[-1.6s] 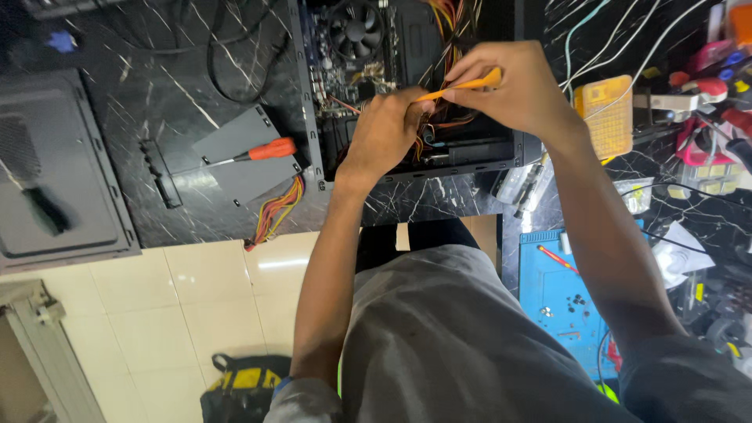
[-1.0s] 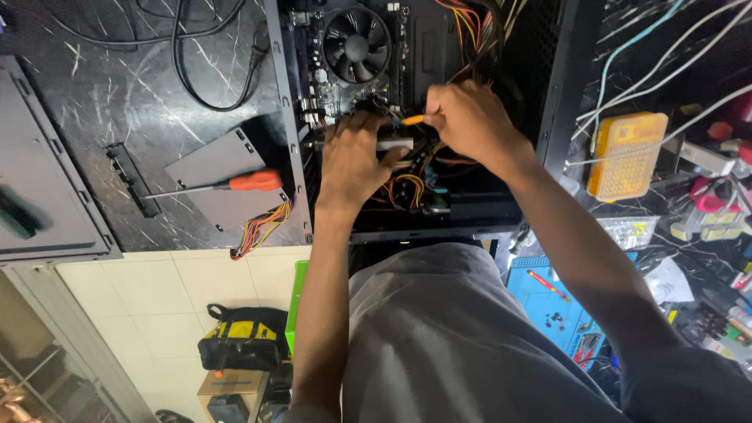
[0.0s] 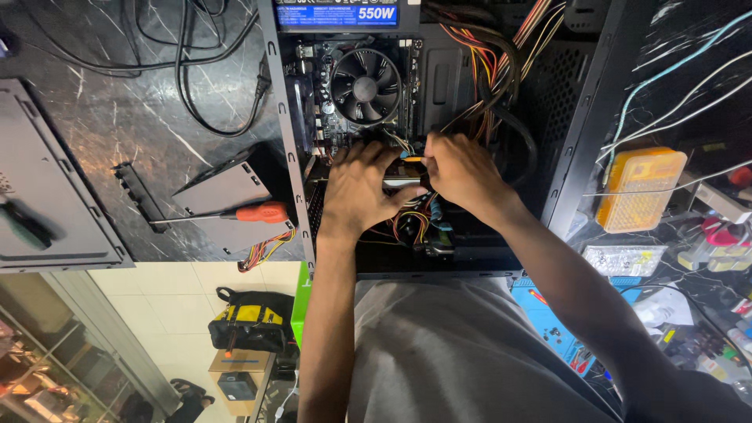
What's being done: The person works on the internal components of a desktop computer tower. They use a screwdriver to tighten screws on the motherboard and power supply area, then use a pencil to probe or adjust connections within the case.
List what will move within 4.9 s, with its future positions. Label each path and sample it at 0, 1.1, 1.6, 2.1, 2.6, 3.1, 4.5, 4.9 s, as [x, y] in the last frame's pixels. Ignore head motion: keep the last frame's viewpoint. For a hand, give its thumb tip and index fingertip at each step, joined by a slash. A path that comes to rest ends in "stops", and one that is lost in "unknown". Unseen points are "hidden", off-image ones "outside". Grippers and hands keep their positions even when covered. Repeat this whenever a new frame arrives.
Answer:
orange plastic stick tool: [417, 159] [412, 159] [405, 158] hidden hidden hidden [405, 158] [391, 171]
small graphics card: [397, 181] [399, 181] [401, 179] [394, 186] [394, 184] [396, 185] [383, 185] [380, 191]
left hand: [421, 190]/[402, 152] [418, 188]/[409, 146] [421, 187]/[411, 147] [404, 192]/[402, 158] [396, 187]/[399, 162] [393, 187]/[399, 164] [350, 199]/[337, 182] [372, 189]/[360, 182]
right hand: [431, 159]/[432, 161] [428, 154]/[429, 162] [418, 166]/[417, 160] [412, 161]/[407, 166] [420, 161]/[409, 162] [420, 163]/[417, 167] [403, 198]/[419, 185] [393, 208]/[408, 198]

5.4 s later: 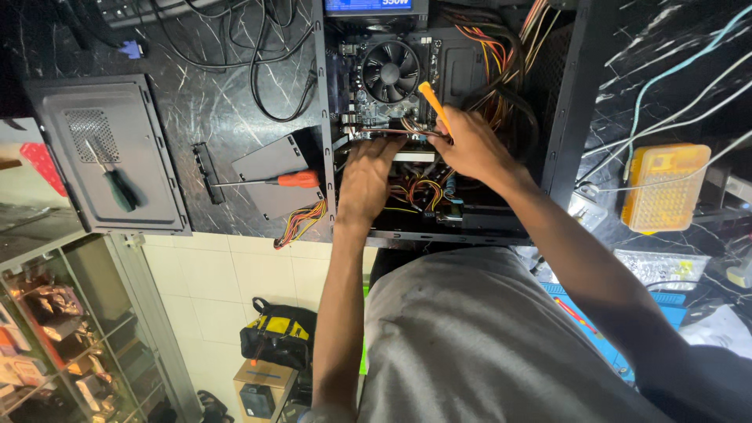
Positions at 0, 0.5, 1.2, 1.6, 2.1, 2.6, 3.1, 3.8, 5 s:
orange plastic stick tool: [436, 106] [449, 96] [440, 137] [415, 149] [416, 150] [417, 152] [422, 146] [443, 154] [563, 317]
small graphics card: [408, 156] [403, 157] [398, 163] [396, 164] [400, 164] [401, 162] [403, 159] [401, 180] [441, 321]
left hand: [378, 179]/[405, 140] [372, 167]/[395, 146] [377, 166]/[400, 143] [384, 162]/[401, 147] [384, 172]/[401, 152] [384, 172]/[398, 159] [391, 166]/[398, 167] [397, 170]/[406, 147] [391, 233]/[406, 204]
right hand: [431, 144]/[447, 137] [434, 149]/[445, 134] [422, 159]/[440, 167] [429, 165]/[429, 162] [430, 165]/[430, 161] [432, 166]/[426, 146] [436, 165]/[434, 147] [432, 170]/[451, 174] [515, 281]/[533, 321]

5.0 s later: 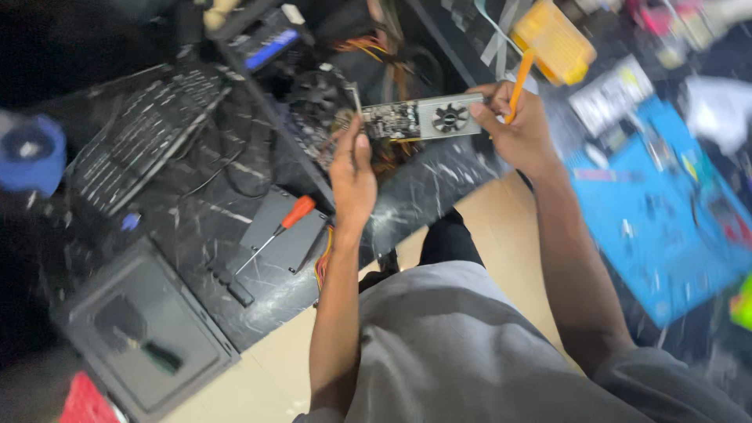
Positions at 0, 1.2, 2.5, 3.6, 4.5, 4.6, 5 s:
orange plastic stick tool: [519, 85] [673, 327] [658, 198] [517, 150] hidden hidden hidden
small graphics card: [421, 119] [644, 275] [579, 193] stops
left hand: [357, 135]/[352, 110] [635, 274]/[640, 271] [536, 206]/[533, 189] [509, 120]/[515, 114] [557, 39]/[550, 28] [555, 39]/[548, 27] [519, 31]/[521, 17]
right hand: [471, 101]/[508, 111] [664, 301]/[663, 314] [623, 207]/[633, 216] [528, 159]/[530, 152] outside outside outside

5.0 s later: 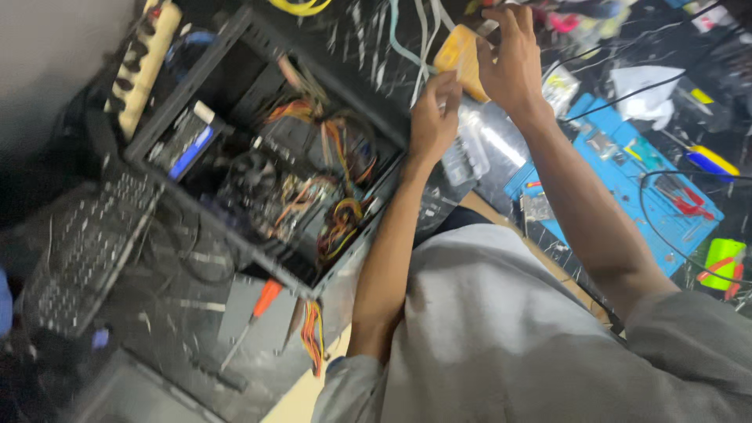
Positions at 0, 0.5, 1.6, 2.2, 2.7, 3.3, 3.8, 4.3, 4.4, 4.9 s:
red-handled screwdriver: [257, 314] [257, 314] [254, 279] [298, 129] [244, 172] [236, 223] [237, 235] [235, 241] [234, 243] [227, 255]
left hand: [457, 88]/[456, 73] [261, 256]/[250, 233] [272, 252]/[256, 239] [308, 211]/[310, 203] [330, 207]/[272, 218] [334, 209]/[295, 229] [333, 211]/[300, 225] [333, 211]/[298, 224] [331, 211]/[293, 223] [325, 211]/[277, 228]
right hand: [481, 40]/[486, 13] [265, 277]/[249, 275] [256, 278]/[256, 244] [303, 119]/[301, 100] [245, 165]/[240, 148] [240, 228]/[223, 215] [241, 242]/[223, 233] [239, 248]/[221, 239] [237, 251]/[219, 242] [222, 258]/[210, 260]

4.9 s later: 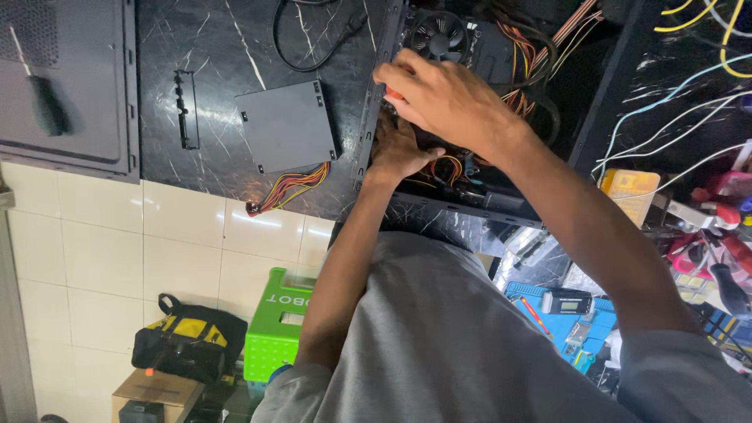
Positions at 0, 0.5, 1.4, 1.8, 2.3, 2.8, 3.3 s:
red-handled screwdriver: [394, 94] [398, 93] [397, 84] [398, 91] [407, 91] [415, 91] [407, 84]
right hand: [392, 93]/[387, 82] [406, 98]/[393, 83] [382, 86]/[379, 72] [405, 101]/[392, 83] [384, 69]/[407, 58] [422, 101]/[404, 67] [379, 101]/[408, 79]

